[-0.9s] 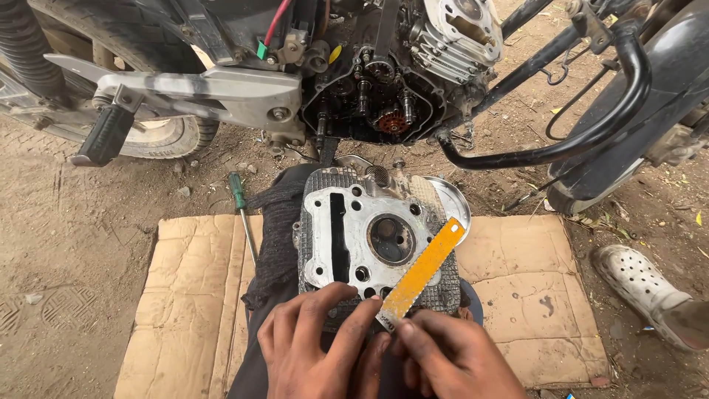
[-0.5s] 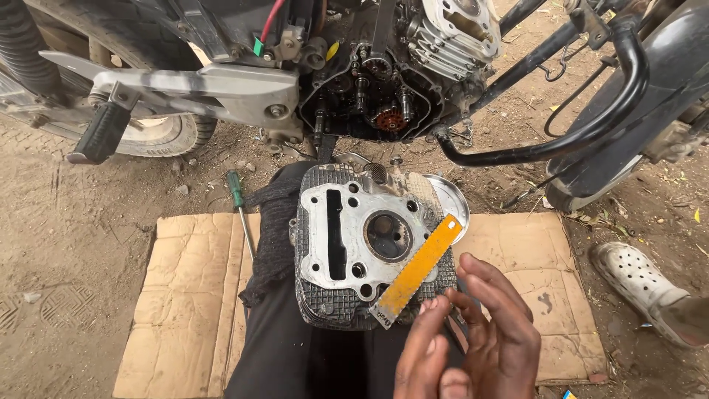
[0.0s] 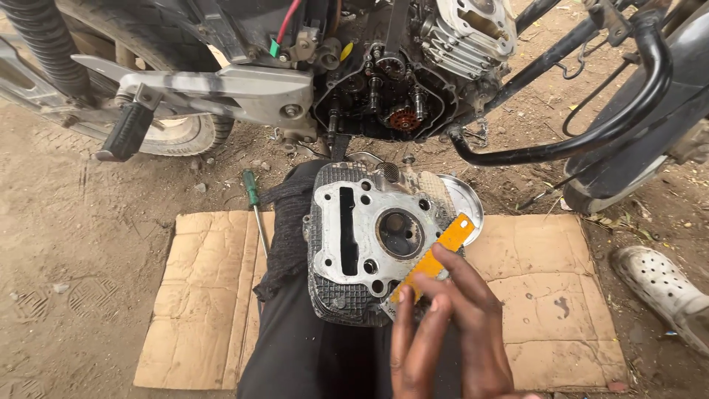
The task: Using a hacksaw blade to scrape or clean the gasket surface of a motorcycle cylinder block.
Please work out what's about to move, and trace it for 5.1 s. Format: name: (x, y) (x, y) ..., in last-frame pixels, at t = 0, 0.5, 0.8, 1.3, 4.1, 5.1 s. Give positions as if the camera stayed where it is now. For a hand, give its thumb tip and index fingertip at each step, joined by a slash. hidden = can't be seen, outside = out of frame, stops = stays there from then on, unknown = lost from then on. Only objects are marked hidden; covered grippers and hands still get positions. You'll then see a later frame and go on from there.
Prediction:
orange hacksaw blade: (432, 263) (432, 263) (432, 263) (432, 263) (432, 263) (446, 178)
finned metal cylinder head: (383, 242) (383, 242) (383, 242) (383, 242) (383, 242) (381, 220)
left hand: (464, 371)/(441, 312) (453, 352)/(420, 318) (422, 343)/(403, 303) (445, 376)/(442, 346) (346, 289)/(330, 244) (377, 180)/(369, 159)
right hand: (441, 333)/(435, 281) (440, 321)/(424, 279) (436, 332)/(374, 315) (418, 348)/(387, 312) (493, 185)/(472, 189) (438, 213)/(441, 217)

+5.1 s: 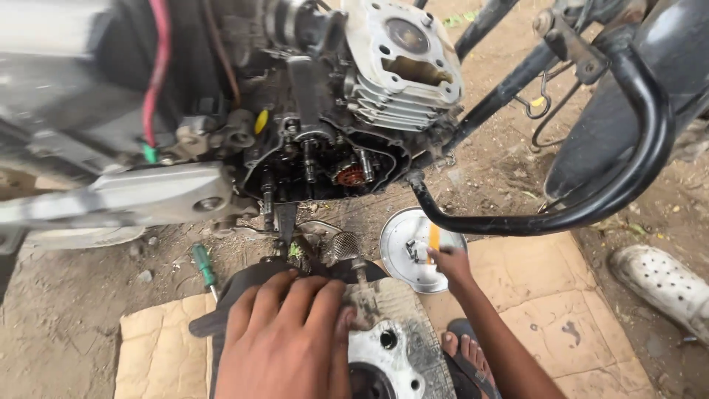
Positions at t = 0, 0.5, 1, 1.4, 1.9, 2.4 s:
orange hacksaw blade: (433, 241) outside hidden hidden hidden hidden
finned metal cylinder head: (360, 360) (339, 386) (345, 376) (345, 373) stops
left hand: (345, 322)/(330, 285) (344, 322)/(327, 319) (339, 331)/(325, 317) (336, 331)/(319, 322) (328, 335)/(317, 326) (317, 348)/(311, 332)
right hand: (428, 251)/(432, 254) outside/(524, 382) (412, 384)/(418, 362) (416, 362)/(416, 346) (404, 365)/(400, 350) (407, 347)/(400, 334)

